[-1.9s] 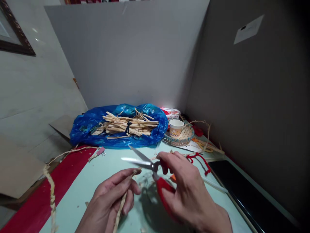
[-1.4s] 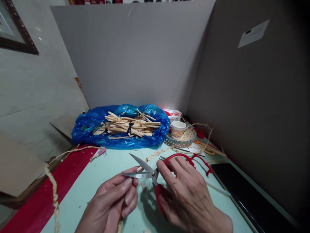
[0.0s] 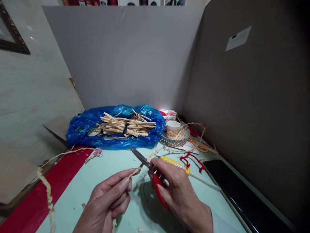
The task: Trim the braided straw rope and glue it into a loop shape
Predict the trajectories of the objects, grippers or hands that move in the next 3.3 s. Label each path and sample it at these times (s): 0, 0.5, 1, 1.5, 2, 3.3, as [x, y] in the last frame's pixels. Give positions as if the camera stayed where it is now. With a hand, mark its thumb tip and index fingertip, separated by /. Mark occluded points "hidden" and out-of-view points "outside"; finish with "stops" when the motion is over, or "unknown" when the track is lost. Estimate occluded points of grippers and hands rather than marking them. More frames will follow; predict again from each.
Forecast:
red-handled scissors: [152, 168] [171, 156] [178, 150] [156, 162] [150, 176] [170, 161]
braided straw rope: [135, 172] [137, 175] [150, 177] [134, 172] [131, 174] [137, 171]
left hand: [133, 178]/[133, 170] [134, 180]/[136, 181] [148, 184]/[146, 190] [137, 177]/[138, 178] [135, 180]/[135, 172] [130, 175]/[134, 175]
right hand: [158, 177]/[151, 173] [157, 155]/[161, 154] [161, 155]/[168, 148] [159, 171]/[154, 165] [157, 186]/[148, 170] [157, 162]/[160, 162]

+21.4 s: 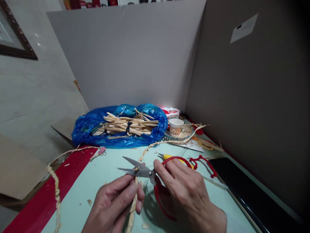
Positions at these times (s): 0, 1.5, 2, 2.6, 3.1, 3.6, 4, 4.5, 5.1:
red-handled scissors: [153, 174] [195, 139] [205, 137] [189, 141] [152, 174] [155, 173] [172, 163] [190, 142] [201, 135]
braided straw rope: [137, 179] [149, 177] [151, 181] [149, 179] [134, 170] [136, 176] [138, 172] [163, 196] [148, 183]
right hand: [161, 174]/[154, 163] [179, 143]/[184, 138] [190, 135]/[192, 131] [175, 146]/[179, 141] [161, 181]/[152, 164] [165, 170]/[157, 162] [163, 159]/[164, 160] [173, 145]/[177, 142] [185, 135]/[188, 132]

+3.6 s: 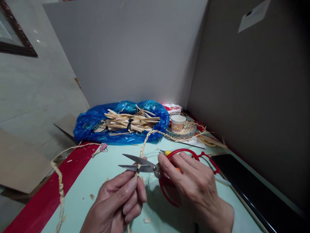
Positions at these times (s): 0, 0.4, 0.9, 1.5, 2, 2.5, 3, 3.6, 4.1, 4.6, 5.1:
red-handled scissors: [156, 169] [174, 159] [193, 137] [205, 131] [203, 132] [209, 134] [154, 155] [144, 162] [141, 172] [143, 171] [146, 156]
braided straw rope: [138, 172] [139, 168] [165, 191] [150, 179] [144, 154] [164, 177] [140, 155] [121, 167] [121, 179] [124, 179] [128, 176]
left hand: [145, 177]/[144, 183] [143, 174]/[146, 165] [160, 195]/[162, 217] [132, 193]/[137, 195] [118, 129]/[121, 118] unknown
right hand: [167, 166]/[158, 158] [164, 155]/[165, 156] [175, 140]/[179, 138] [188, 131]/[191, 128] [188, 138]/[189, 129] [190, 147]/[188, 132] [129, 171]/[142, 150] [149, 173]/[144, 165] [149, 177]/[139, 163] [145, 171]/[142, 162] [130, 166]/[136, 165]

